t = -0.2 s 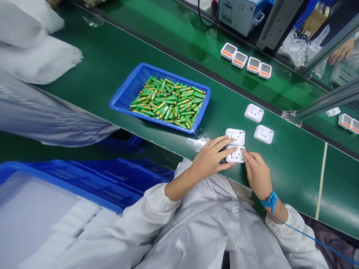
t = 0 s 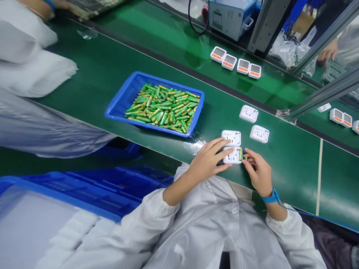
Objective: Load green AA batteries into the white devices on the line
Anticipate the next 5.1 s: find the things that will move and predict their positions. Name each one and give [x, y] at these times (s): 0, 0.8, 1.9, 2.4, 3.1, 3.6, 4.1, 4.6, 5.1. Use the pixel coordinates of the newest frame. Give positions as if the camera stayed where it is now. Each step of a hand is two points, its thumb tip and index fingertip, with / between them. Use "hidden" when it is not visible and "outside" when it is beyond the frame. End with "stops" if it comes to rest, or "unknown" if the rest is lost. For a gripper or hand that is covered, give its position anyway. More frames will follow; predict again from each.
white device: [233, 155] [232, 154] [232, 158] [250, 164] [289, 161] [326, 161] [322, 159] hidden hidden
white device: [259, 134] [259, 134] [259, 134] [259, 134] [259, 134] [259, 134] [251, 134] [255, 134] [258, 133]
white device: [324, 107] [324, 107] [324, 107] [324, 107] [324, 107] [324, 107] [287, 84] [283, 89] [248, 132]
green AA batteries: [242, 156] [239, 152] [238, 158] [255, 167] [290, 164] hidden hidden hidden hidden
left hand: [230, 162]/[235, 150] [230, 163]/[234, 151] [226, 164]/[232, 161] [239, 167]/[247, 168] [229, 148]/[238, 137] [252, 113]/[256, 103] [272, 93]/[274, 80] [264, 95]/[272, 83] [240, 138]/[241, 124]
right hand: [244, 160]/[243, 149] [240, 162]/[235, 155] [235, 161]/[239, 147] [249, 170]/[249, 155] [286, 165]/[285, 155] [305, 157]/[306, 147] [247, 144]/[249, 128] [253, 141]/[255, 124] [255, 142]/[252, 131]

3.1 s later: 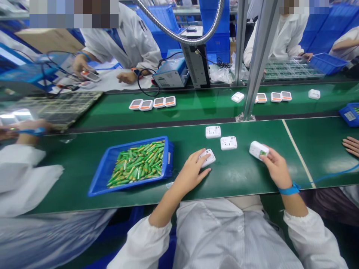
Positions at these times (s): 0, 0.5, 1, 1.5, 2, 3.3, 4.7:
white device: [259, 151] [293, 134] [288, 134] hidden hidden hidden hidden
white device: [206, 158] [205, 157] [205, 157] [205, 157] hidden [210, 163] [211, 169]
white device: [238, 97] [238, 97] [229, 94] [223, 101] [212, 146] [217, 153] [217, 153]
white device: [314, 94] [314, 94] [314, 94] [314, 94] [314, 94] [281, 94] [242, 133]
left hand: [208, 167]/[211, 154] [211, 129]/[212, 121] [227, 104]/[224, 95] [218, 110]/[219, 99] [215, 153]/[210, 142] [209, 174]/[215, 160] [209, 178]/[217, 165]
right hand: [258, 156]/[257, 147] [277, 139]/[273, 131] [223, 155]/[217, 142] [227, 150]/[220, 136] [229, 150]/[222, 142] [273, 104]/[278, 100] [247, 139]/[246, 129]

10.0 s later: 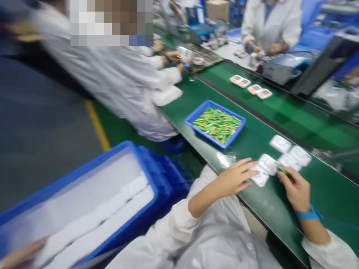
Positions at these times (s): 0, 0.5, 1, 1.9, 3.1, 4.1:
green AA batteries: [283, 171] [284, 174] [272, 183] [272, 182] [271, 186] [269, 180]
left hand: [255, 186]/[263, 178] [261, 187]/[264, 177] stops
right hand: [281, 177]/[280, 175] [282, 176]/[280, 175] [273, 187]/[267, 181] [273, 188]/[269, 179] [272, 189]/[265, 183] [272, 196]/[265, 183]

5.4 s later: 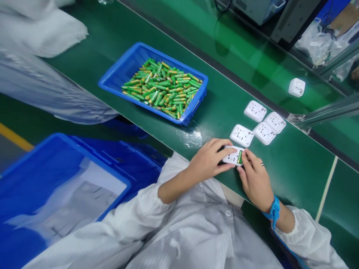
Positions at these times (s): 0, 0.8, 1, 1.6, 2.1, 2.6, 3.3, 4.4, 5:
white device: [233, 155] [269, 170] [292, 169] hidden hidden hidden hidden hidden hidden
white device: [297, 87] [297, 87] [297, 87] [286, 76] [266, 77] [240, 160] [235, 150] hidden hidden
white device: hidden outside outside outside outside [343, 142] [249, 165] hidden hidden
green AA batteries: [240, 157] [276, 174] [298, 178] hidden hidden hidden hidden hidden hidden
left hand: [233, 163]/[235, 151] [261, 176]/[276, 172] [272, 157]/[292, 151] [282, 82]/[286, 70] [257, 83]/[269, 74] [228, 169]/[249, 157] [235, 157]/[241, 138] [234, 148]/[237, 140] [233, 146]/[236, 138]
right hand: [239, 169]/[237, 152] [264, 175]/[265, 155] [294, 177]/[293, 163] [336, 176]/[343, 167] [357, 139]/outside [326, 140]/[339, 142] [248, 161]/[257, 151] [171, 108]/[166, 106] [171, 99]/[172, 98]

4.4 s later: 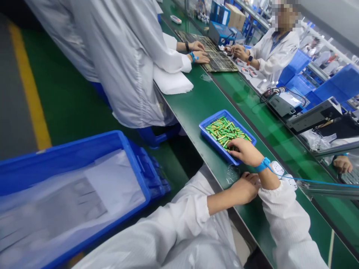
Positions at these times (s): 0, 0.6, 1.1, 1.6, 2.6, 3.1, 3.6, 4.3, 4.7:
green AA batteries: hidden [240, 149] [245, 145] [271, 192] [271, 192] [272, 192] [267, 191] stops
right hand: [230, 152]/[227, 150] [240, 151]/[238, 149] [244, 146]/[241, 144] [273, 196]/[271, 194] [264, 195]/[257, 189] [273, 195]/[272, 186] [273, 193]/[270, 186] [266, 193]/[261, 185] [265, 196]/[266, 185]

